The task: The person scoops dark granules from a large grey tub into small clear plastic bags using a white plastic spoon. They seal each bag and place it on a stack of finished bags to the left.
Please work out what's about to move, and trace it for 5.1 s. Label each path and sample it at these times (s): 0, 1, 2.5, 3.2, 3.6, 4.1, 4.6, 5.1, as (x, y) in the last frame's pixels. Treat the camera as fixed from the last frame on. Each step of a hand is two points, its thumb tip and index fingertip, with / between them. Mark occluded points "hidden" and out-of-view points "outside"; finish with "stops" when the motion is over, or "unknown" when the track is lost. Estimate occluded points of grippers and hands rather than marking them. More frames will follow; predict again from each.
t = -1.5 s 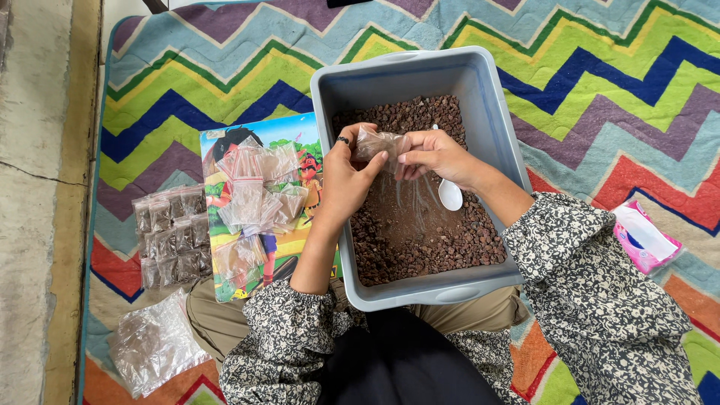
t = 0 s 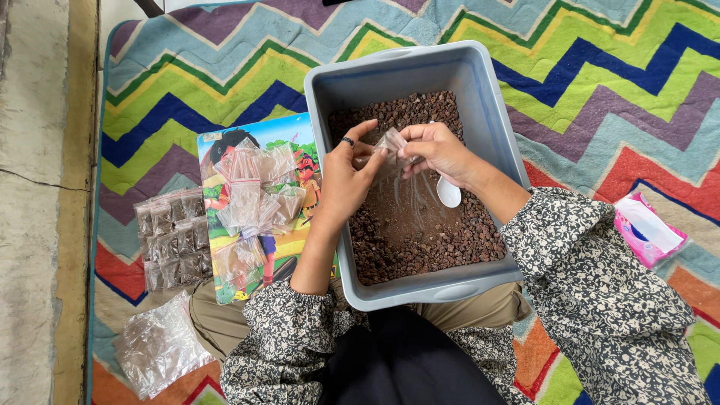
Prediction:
small clear zip bag of granules: (389, 151) (385, 149) (35, 240) (166, 216) stops
small clear zip bag with red stripe: hidden hidden hidden hidden hidden hidden (237, 204) (222, 203)
left hand: (381, 152)/(377, 121) (367, 147)/(366, 119) (29, 247)/outside (156, 219)/(153, 221) (69, 212)/(59, 206) (146, 213)/(135, 204) (232, 202)/(219, 192) (214, 198)/(206, 191)
right hand: (396, 153)/(394, 152) (396, 140)/(394, 142) (71, 232)/(71, 230) (181, 218)/(184, 217) (75, 193)/(80, 190) (192, 172)/(193, 171) (245, 195)/(248, 191) (230, 190)/(232, 189)

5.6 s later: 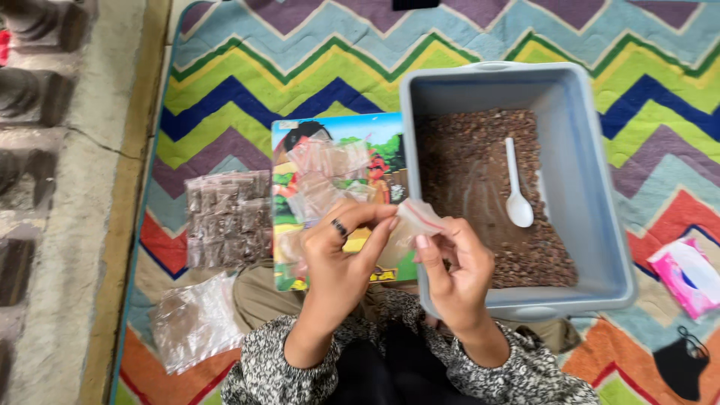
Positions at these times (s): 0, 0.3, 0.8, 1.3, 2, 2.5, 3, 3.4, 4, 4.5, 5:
small clear zip bag with red stripe: (414, 223) (509, 203) (498, 194) (487, 196) (488, 198) (488, 196) (478, 192) (477, 193) (471, 186) (469, 184) (468, 178)
white plastic spoon: (515, 188) (515, 188) (515, 188) (515, 188) (515, 188) (516, 191) (513, 190) (508, 141) (446, 239) (486, 199) (538, 129)
left hand: (392, 218)/(392, 210) (498, 186)/(503, 178) (491, 184)/(496, 173) (487, 216)/(490, 171) (489, 218)/(495, 173) (491, 211)/(491, 174) (484, 208)/(482, 173) (481, 210)/(480, 173) (479, 200)/(473, 167) (474, 196)/(469, 163) (477, 188)/(467, 153)
right hand: (425, 237)/(427, 232) (511, 217)/(518, 227) (506, 190)/(503, 197) (497, 190)/(494, 196) (490, 198)/(491, 198) (522, 153)/(515, 159) (506, 159)/(516, 165) (530, 110)/(527, 113) (469, 202)/(451, 205) (503, 162)/(492, 164) (609, 94)/(609, 80)

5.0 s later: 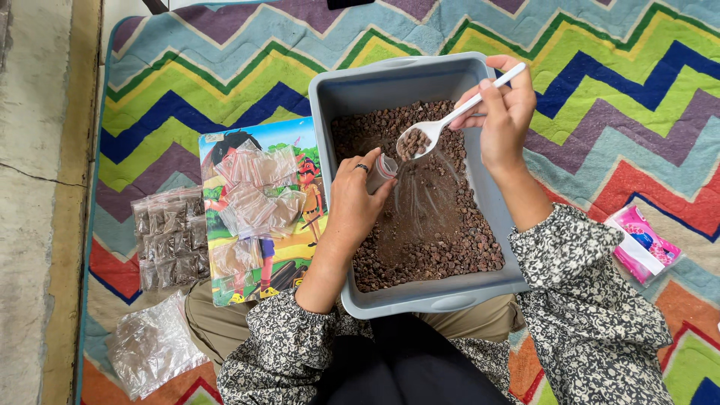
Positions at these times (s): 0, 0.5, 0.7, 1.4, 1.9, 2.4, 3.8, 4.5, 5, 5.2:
white plastic spoon: (448, 118) (441, 127) (438, 126) (428, 219) (452, 122) (444, 123) (440, 213) (439, 166) (449, 119) (442, 125)
right hand: (485, 80)/(486, 66) (468, 98)/(472, 80) (466, 104)/(465, 93) (416, 192)/(413, 196) (477, 88)/(473, 80) (477, 89)/(484, 70) (429, 187)/(423, 190) (447, 127)/(438, 120) (486, 87)/(494, 71) (476, 91)/(484, 74)

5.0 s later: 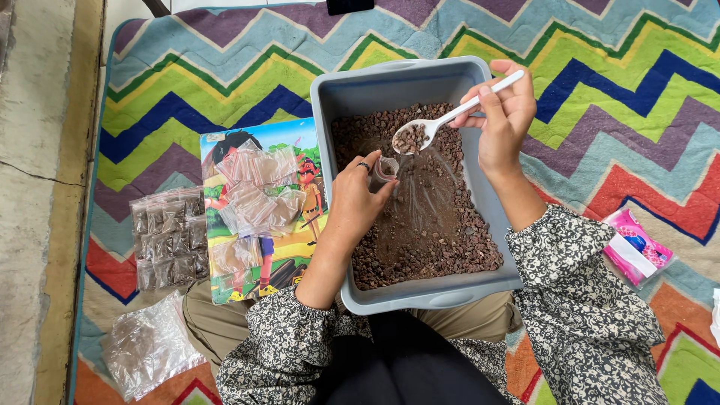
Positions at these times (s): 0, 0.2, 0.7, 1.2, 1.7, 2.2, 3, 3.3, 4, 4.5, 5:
small clear zip bag with red stripe: (384, 172) (385, 172) (384, 173) (384, 173) (384, 173) (383, 172) (382, 168) (391, 158) (388, 157) (392, 159) (389, 163)
white plastic spoon: (447, 117) (440, 122) (442, 120) (437, 123) (434, 126) (443, 153) (436, 177) stops
left hand: (394, 182)/(378, 151) (394, 183)/(378, 152) (394, 184)/(380, 153) (394, 183)/(379, 151) (394, 184)/(381, 152) (393, 183)/(378, 153) (394, 175)/(376, 145) (385, 165)/(379, 140) (375, 158)/(381, 154) (388, 182)/(395, 148) (405, 183)/(399, 149)
right hand: (483, 87)/(490, 71) (474, 91)/(480, 74) (478, 88)/(488, 73) (473, 90)/(481, 76) (468, 95)/(479, 80) (459, 121)/(462, 90) (392, 195)/(391, 179) (399, 166)/(393, 163) (405, 156)/(403, 154) (411, 145)/(408, 145) (412, 146)/(406, 146)

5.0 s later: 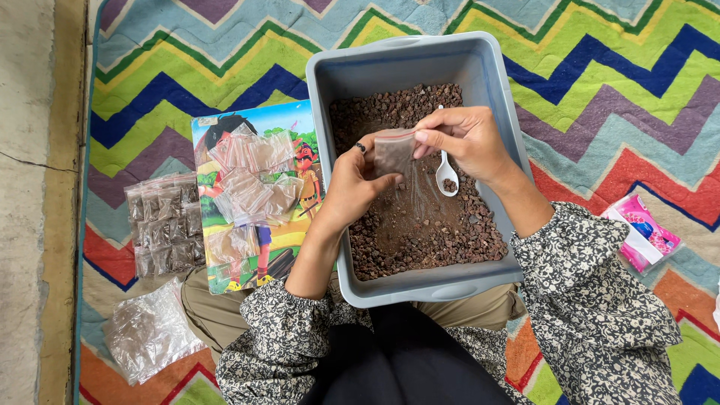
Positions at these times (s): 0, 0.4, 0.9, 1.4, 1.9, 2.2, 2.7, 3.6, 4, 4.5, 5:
small clear zip bag with red stripe: (394, 152) (400, 144) (391, 158) (391, 158) (397, 174) (398, 175) (399, 179) (398, 159) stops
left hand: (410, 174)/(404, 137) (398, 168)/(407, 142) (404, 174)/(391, 143) (395, 174)/(382, 152) (400, 183)/(385, 181) (399, 182)/(385, 183) (400, 184)/(388, 180) (405, 177)/(384, 147) (383, 156)/(394, 152) (396, 153)/(399, 150) (398, 156)/(397, 156)
right hand: (418, 133)/(412, 134) (424, 126)/(421, 128) (409, 150)/(408, 150) (414, 153)/(410, 157) (426, 139)/(422, 139) (424, 143)/(421, 145) (421, 146)/(419, 149) (410, 161)/(409, 158) (413, 151)/(410, 151) (404, 153)/(402, 151) (404, 154)/(403, 157)

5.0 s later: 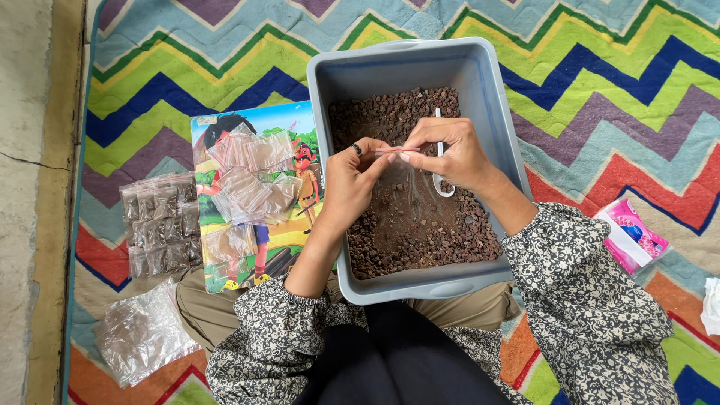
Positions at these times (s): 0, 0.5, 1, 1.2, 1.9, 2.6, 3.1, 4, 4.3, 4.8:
small clear zip bag with red stripe: (396, 155) (401, 152) (401, 155) (396, 153) (377, 142) (391, 143) (395, 148) (394, 147) (394, 146) (272, 161)
left hand: (394, 153)/(394, 153) (396, 153)/(395, 149) (405, 158)/(401, 152) (408, 162)/(400, 145) (372, 137)/(367, 137) (391, 157)/(387, 134) (395, 156)/(384, 127) (390, 145)/(387, 161) (386, 142)/(392, 145) (248, 173)/(252, 158)
right hand: (401, 151)/(399, 154) (402, 150)/(401, 151) (402, 152)/(399, 155) (404, 146)/(403, 149) (391, 150)/(390, 154) (403, 145)/(400, 143) (402, 147)/(402, 153) (398, 147)/(395, 153) (407, 152)/(402, 159) (300, 166)/(300, 169)

